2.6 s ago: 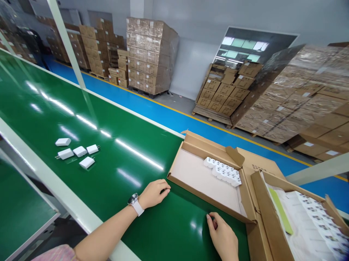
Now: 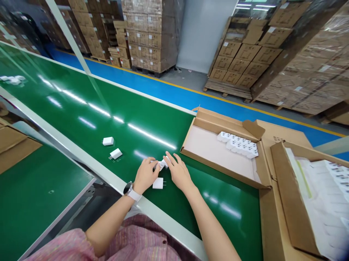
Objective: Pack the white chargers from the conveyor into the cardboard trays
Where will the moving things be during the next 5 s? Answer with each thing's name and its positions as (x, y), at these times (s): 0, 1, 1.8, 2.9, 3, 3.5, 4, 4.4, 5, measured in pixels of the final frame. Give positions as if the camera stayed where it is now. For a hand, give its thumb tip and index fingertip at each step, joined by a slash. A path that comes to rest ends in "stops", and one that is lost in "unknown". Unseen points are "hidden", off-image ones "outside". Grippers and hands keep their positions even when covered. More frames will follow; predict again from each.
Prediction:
white charger: (155, 167) (169, 176) hidden hidden hidden (203, 190) (267, 181) (228, 133) hidden
white charger: (163, 164) (190, 179) (206, 214) (203, 209) (208, 209) (205, 201) (220, 177) (217, 133) (218, 133)
white charger: (158, 183) (158, 183) (191, 205) (192, 203) (194, 197) (196, 197) (212, 182) (214, 133) (216, 131)
left hand: (159, 165)/(161, 163) (166, 180)/(179, 172) (192, 219)/(185, 202) (190, 216)/(187, 200) (188, 211)/(185, 197) (192, 210)/(195, 188) (221, 177)/(216, 183) (216, 141)/(213, 135) (216, 139)/(214, 132)
right hand: (175, 171)/(162, 160) (190, 181)/(186, 173) (201, 220)/(197, 205) (192, 209)/(192, 203) (195, 207)/(194, 205) (203, 211)/(203, 192) (230, 204)/(231, 201) (221, 198)/(218, 196) (219, 198)/(216, 196)

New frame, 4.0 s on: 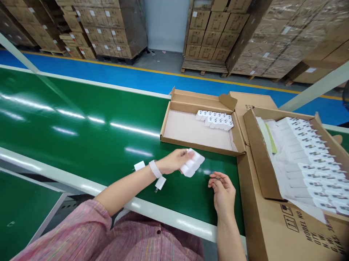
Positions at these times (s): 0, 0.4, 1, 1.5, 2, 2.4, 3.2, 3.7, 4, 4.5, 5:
white charger: (140, 166) (140, 166) (140, 166) (166, 180) (175, 186) (195, 161) (198, 119) hidden hidden hidden hidden
white charger: (160, 183) (160, 183) (160, 183) (190, 189) (183, 191) (200, 168) (198, 122) hidden hidden hidden hidden
white charger: (188, 169) (188, 115) hidden hidden hidden hidden hidden hidden hidden hidden hidden
white charger: (197, 157) (192, 115) (194, 114) (194, 114) hidden hidden hidden hidden hidden hidden hidden
white charger: (192, 163) (190, 114) (191, 112) (189, 114) hidden hidden hidden hidden hidden hidden hidden
left hand: (199, 157)/(198, 162) (194, 123)/(190, 117) (193, 120)/(190, 114) (162, 187)/(168, 178) (169, 187)/(178, 171) (168, 158)/(170, 160) (167, 158)/(171, 161) (164, 155)/(166, 159) (164, 154)/(167, 159) (160, 153)/(163, 156) (161, 153)/(164, 157)
right hand: (213, 178)/(214, 174) (205, 175)/(202, 173) (203, 176)/(201, 174) (186, 193)/(186, 187) (177, 195)/(175, 180) (210, 165)/(201, 162) (199, 121)/(202, 116) (197, 154)/(195, 153) (185, 120)/(187, 120) (193, 164)/(189, 163) (191, 165)/(186, 165)

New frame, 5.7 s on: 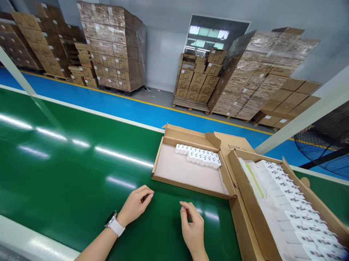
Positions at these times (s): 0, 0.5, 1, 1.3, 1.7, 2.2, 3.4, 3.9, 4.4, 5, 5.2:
right hand: (183, 210)/(178, 206) (185, 211)/(177, 208) (185, 211)/(177, 211) stops

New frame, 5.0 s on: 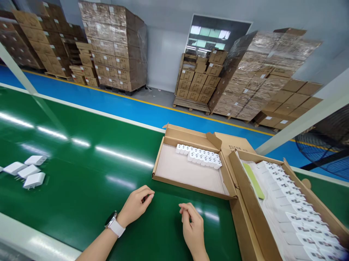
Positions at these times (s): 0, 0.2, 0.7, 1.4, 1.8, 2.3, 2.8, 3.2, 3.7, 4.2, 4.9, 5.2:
white charger: (14, 168) (14, 168) (14, 168) (14, 168) (14, 168) (14, 168) (14, 168) (14, 168) (14, 168) (82, 205) (121, 225) (130, 225)
white charger: (28, 172) (28, 172) (28, 172) (28, 172) (28, 172) (28, 172) (28, 172) (28, 172) (28, 172) (102, 217) (132, 230) (151, 256)
white charger: (35, 160) (35, 160) (35, 160) (35, 160) (35, 160) (35, 160) (35, 160) (35, 160) (35, 160) (103, 207) (142, 216) (142, 216)
white charger: (34, 181) (34, 181) (34, 181) (34, 181) (34, 181) (34, 181) (34, 181) (34, 181) (34, 181) (110, 229) (153, 247) (163, 254)
left hand: (152, 194)/(155, 199) (152, 195)/(155, 199) (153, 196)/(156, 199) (153, 196)/(156, 200) (152, 196)/(156, 199) (152, 197)/(156, 200) (152, 195)/(155, 200) (152, 195)/(155, 199) (136, 183)/(136, 176) (123, 204)/(124, 190) (140, 236)/(141, 226) (149, 260)/(161, 256)
right hand: (185, 211)/(177, 213) (185, 211)/(177, 213) (184, 211)/(178, 208) (184, 210)/(178, 208) (185, 210)/(178, 208) (185, 211)/(178, 209) (185, 210)/(178, 208) (185, 210)/(178, 208) (188, 208)/(186, 204) (172, 214)/(171, 205) (167, 252)/(157, 234) (171, 258)/(158, 240)

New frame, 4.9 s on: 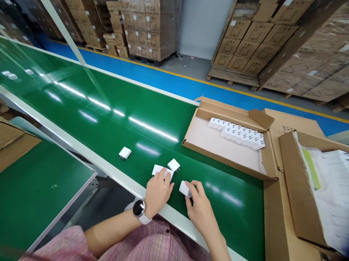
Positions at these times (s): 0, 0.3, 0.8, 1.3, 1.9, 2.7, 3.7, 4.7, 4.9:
white charger: (125, 153) (125, 153) (125, 153) (154, 169) (180, 184) (226, 184) (217, 181) (236, 171) (224, 129)
white charger: (158, 170) (163, 174) (170, 179) (184, 187) (184, 187) (191, 188) (200, 117) (203, 115) (203, 115)
white charger: (168, 174) (182, 194) (185, 187) (191, 192) (191, 192) (195, 181) (202, 119) stops
white charger: (174, 165) (174, 165) (174, 165) (174, 165) (235, 209) (229, 184) (216, 185) (238, 173) (227, 131)
white charger: (185, 188) (192, 196) (192, 195) (199, 197) (199, 197) (201, 175) (207, 119) stops
left hand: (170, 183)/(171, 177) (177, 199)/(186, 198) (171, 184)/(176, 179) (157, 167)/(152, 157) (175, 191)/(181, 186) (196, 163)/(202, 178) (203, 122)/(208, 116) (236, 182)/(239, 171) (220, 137)/(223, 131)
right hand: (191, 198)/(183, 185) (194, 203)/(184, 189) (186, 196)/(185, 184) (208, 191)/(208, 184) (229, 211)/(227, 203) (221, 187)/(223, 179) (204, 186)/(202, 178) (280, 190)/(263, 185) (258, 181)/(248, 178)

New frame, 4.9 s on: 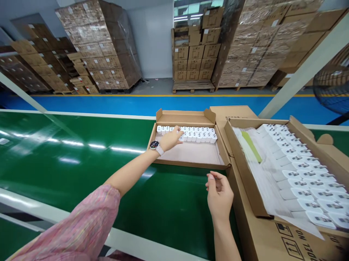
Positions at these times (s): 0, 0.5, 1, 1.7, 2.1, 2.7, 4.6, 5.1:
left hand: (181, 143)/(182, 137) (167, 134)/(166, 129) (157, 132)/(161, 125) (151, 166)/(151, 157) stops
right hand: (211, 176)/(209, 174) (205, 176)/(204, 174) (205, 175)/(205, 174) (197, 178)/(199, 177) stops

